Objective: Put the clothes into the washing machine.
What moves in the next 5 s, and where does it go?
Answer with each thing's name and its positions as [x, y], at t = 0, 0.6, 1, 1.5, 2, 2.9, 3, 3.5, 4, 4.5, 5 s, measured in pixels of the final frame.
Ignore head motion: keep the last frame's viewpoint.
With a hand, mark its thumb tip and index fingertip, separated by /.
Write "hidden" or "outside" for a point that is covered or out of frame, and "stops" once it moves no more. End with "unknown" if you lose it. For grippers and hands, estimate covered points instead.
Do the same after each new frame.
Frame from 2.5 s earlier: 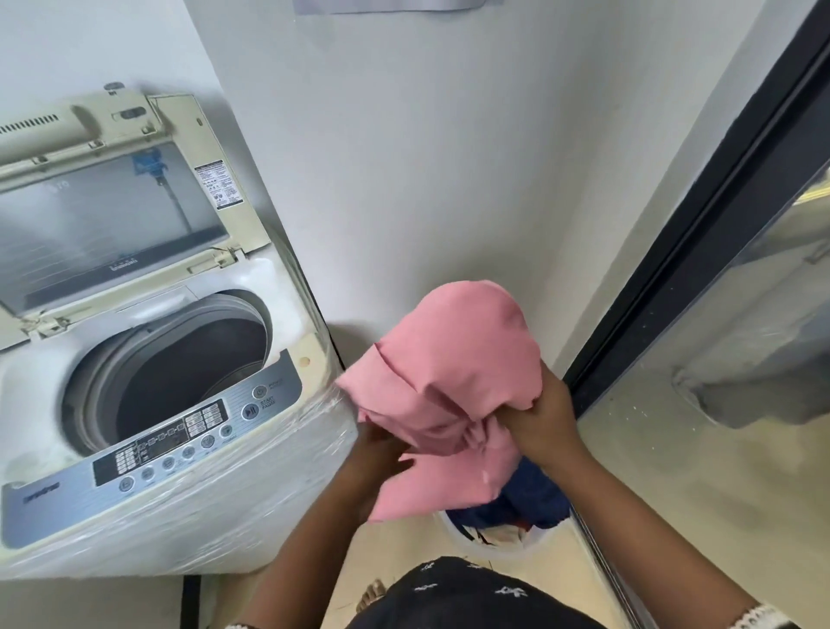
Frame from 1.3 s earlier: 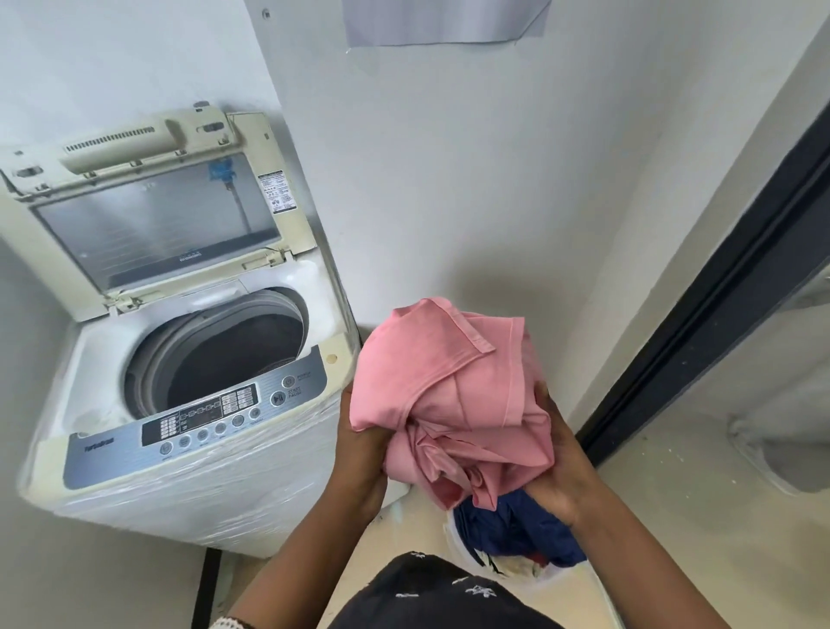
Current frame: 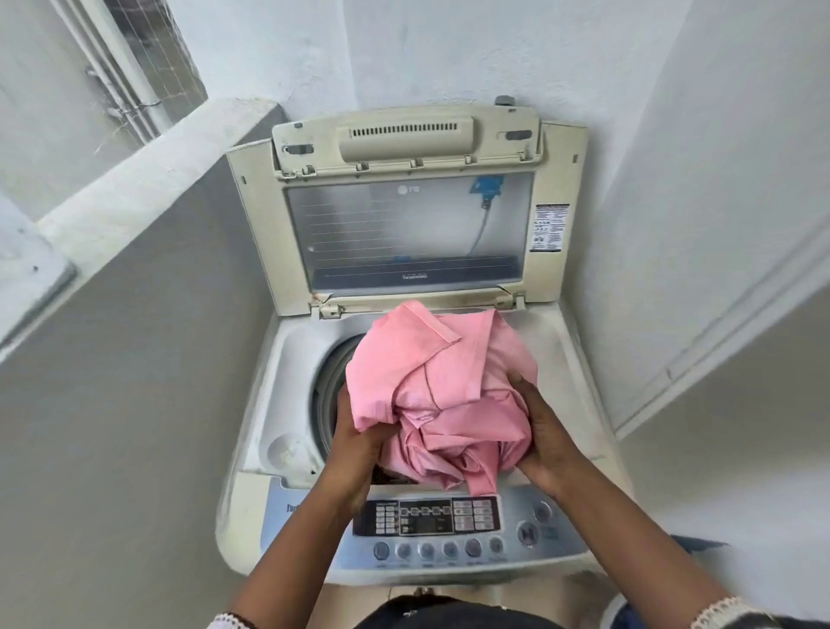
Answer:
pink cloth: [441, 396] [436, 440] [440, 436] [440, 436] [440, 436] [440, 436] [440, 436] [440, 436] [440, 436] [440, 436] hidden
left hand: [403, 429]/[384, 383] [392, 433]/[374, 409] [393, 438]/[392, 427] [426, 426]/[440, 410] [665, 590]/[692, 582] outside outside [667, 627]/[669, 618] outside/[745, 626] outside outside/[766, 589]
right hand: [503, 376]/[477, 381] [462, 389]/[458, 408] [459, 418]/[480, 406] [497, 430]/[492, 424] outside outside outside [685, 620]/[701, 617] outside outside outside

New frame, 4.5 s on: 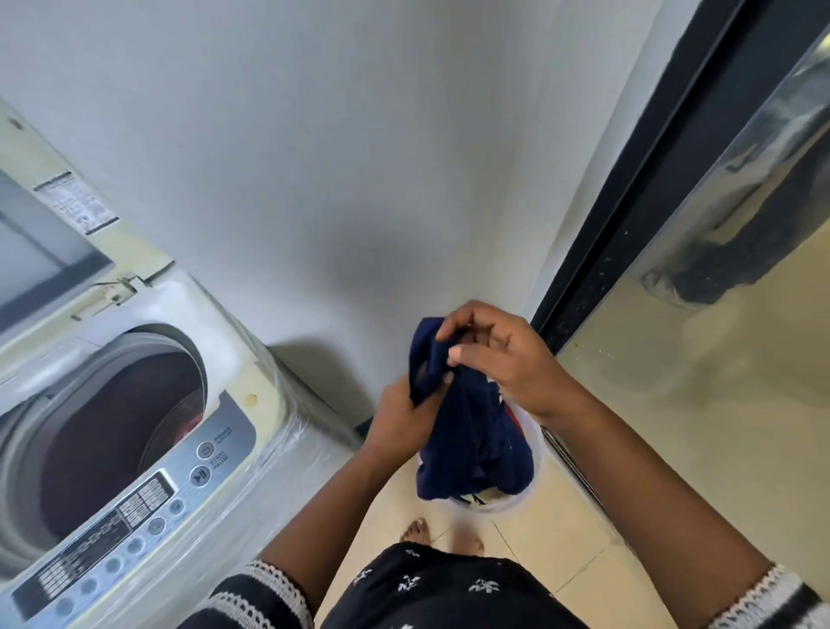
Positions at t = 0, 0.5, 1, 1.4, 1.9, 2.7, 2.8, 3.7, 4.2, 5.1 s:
navy blue cloth: [467, 418] [432, 428] [457, 439] [408, 397] [440, 421] [471, 451] [479, 460] [429, 393] [439, 440] [487, 400]
left hand: [449, 375]/[442, 385] [388, 391]/[350, 381] [416, 431]/[401, 401] [359, 394]/[383, 383] [430, 440]/[378, 401] [458, 474]/[400, 392] [478, 481]/[430, 388] [405, 475]/[376, 443] [336, 414]/[322, 403] [423, 461]/[388, 388]
right hand: [450, 353]/[437, 334] [443, 439]/[424, 396] [395, 417]/[401, 356] [413, 469]/[424, 378] [419, 437]/[349, 385] [467, 430]/[454, 387] [453, 445]/[435, 409] [449, 391]/[461, 339] [394, 479]/[373, 387] [428, 457]/[387, 402]

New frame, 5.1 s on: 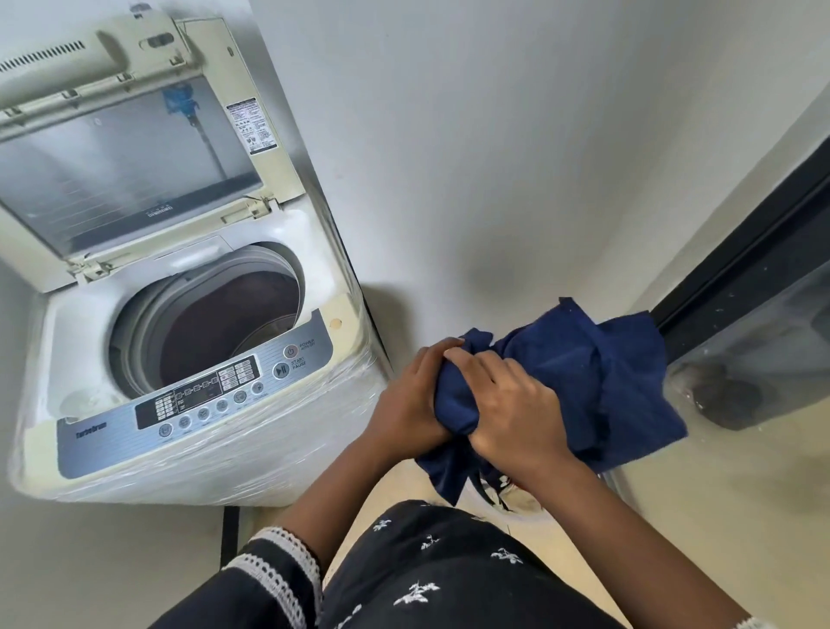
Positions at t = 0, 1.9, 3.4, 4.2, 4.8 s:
navy blue cloth: [551, 389] [347, 321] [259, 328] stops
left hand: [474, 416]/[462, 341] [275, 328]/[274, 302] [204, 337]/[202, 332] [345, 339]/[350, 327] [461, 428]/[463, 424]
right hand: [479, 417]/[457, 352] [328, 308]/[316, 318] [242, 323]/[241, 317] [395, 353]/[384, 340] [565, 479]/[563, 465]

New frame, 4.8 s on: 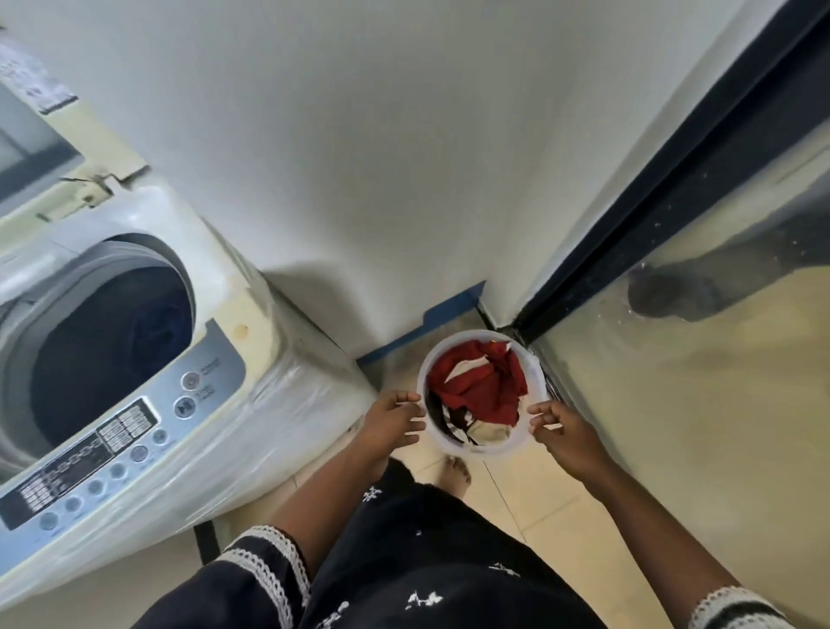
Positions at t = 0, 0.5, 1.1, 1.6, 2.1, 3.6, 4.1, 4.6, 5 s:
red cloth with gold leaf pattern: [480, 380] [480, 380] [479, 383] [450, 384] [393, 410] [431, 388] [454, 385] [414, 362] [346, 357]
left hand: [418, 411]/[419, 405] [456, 414]/[450, 401] [428, 397]/[426, 391] [438, 422]/[427, 377] [369, 356]/[363, 382] [408, 342]/[428, 336] [436, 364]/[428, 322] [375, 389]/[365, 334] [273, 365]/[250, 366]
right hand: [531, 433]/[526, 419] [497, 429]/[495, 418] [451, 424]/[453, 414] [437, 398]/[457, 406] [410, 397]/[424, 352] [442, 379]/[444, 348] [464, 383]/[462, 353] [413, 424]/[418, 371] [318, 409]/[350, 352]

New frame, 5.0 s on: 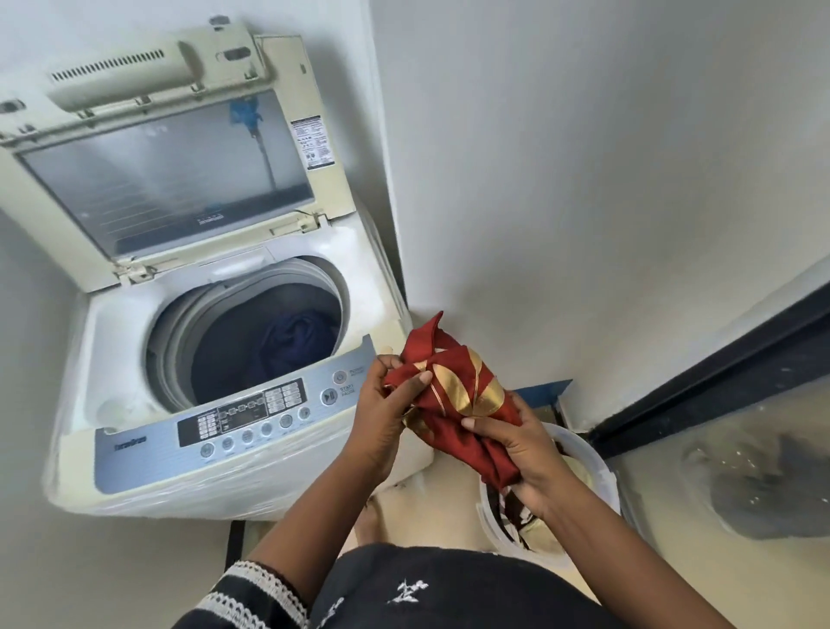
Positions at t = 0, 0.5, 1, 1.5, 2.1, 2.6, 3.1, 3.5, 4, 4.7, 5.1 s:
red cloth with gold leaf pattern: [454, 399] [336, 354] [284, 365] [292, 353] stops
cream cloth: [571, 480] [571, 480] [571, 480] [571, 480] [571, 480] [571, 480] [571, 480] [571, 480] [568, 467] [591, 437] [636, 414]
left hand: [432, 378]/[412, 374] [264, 328]/[249, 315] [223, 368]/[199, 330] [222, 362]/[206, 337] [339, 384]/[350, 367] [476, 473]/[490, 451] [541, 514]/[554, 494] [521, 496]/[533, 483] [490, 480]/[498, 472] [546, 491]/[537, 437] [549, 441]/[559, 418]
right hand: [459, 424]/[478, 391] [313, 349]/[338, 331] [270, 355]/[277, 324] [279, 349]/[280, 326] [397, 365]/[395, 354] [586, 509]/[581, 492] [600, 555]/[597, 539] [558, 513]/[559, 498] [526, 482]/[533, 471] [584, 456]/[586, 439] [672, 443]/[668, 409]

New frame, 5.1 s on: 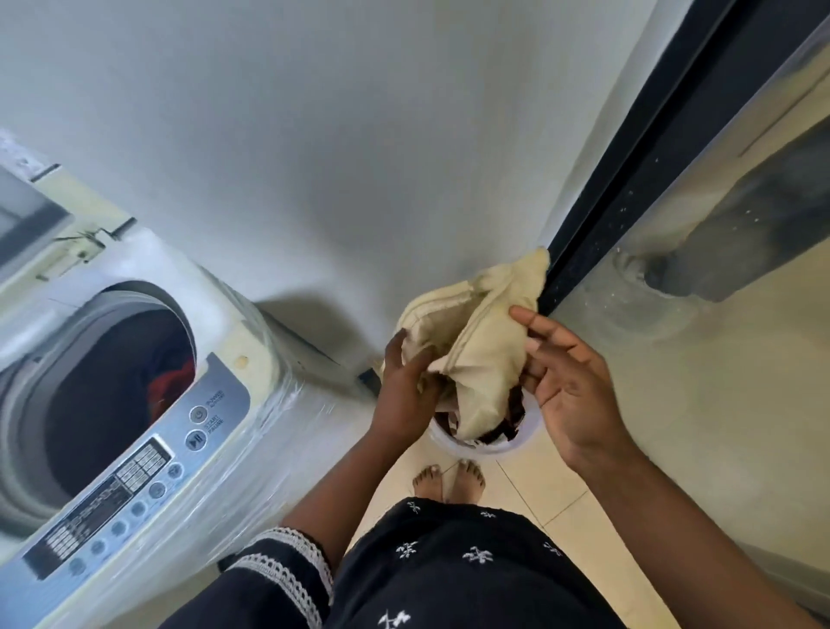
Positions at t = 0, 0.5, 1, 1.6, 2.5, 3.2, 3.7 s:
cream cloth: [477, 340] [484, 360] [506, 361] [445, 376] [456, 381] [369, 407] [125, 410]
left hand: [439, 377]/[441, 350] [451, 377]/[470, 356] [440, 374]/[413, 362] [492, 415]/[458, 369] [475, 448]/[471, 371] [358, 454]/[313, 396] [102, 445]/[44, 425]
right hand: [526, 345]/[514, 313] [454, 467]/[477, 356] [510, 354]/[519, 339] [470, 371]/[459, 374] [476, 386]/[473, 364] [371, 390]/[373, 367] [145, 406]/[160, 373]

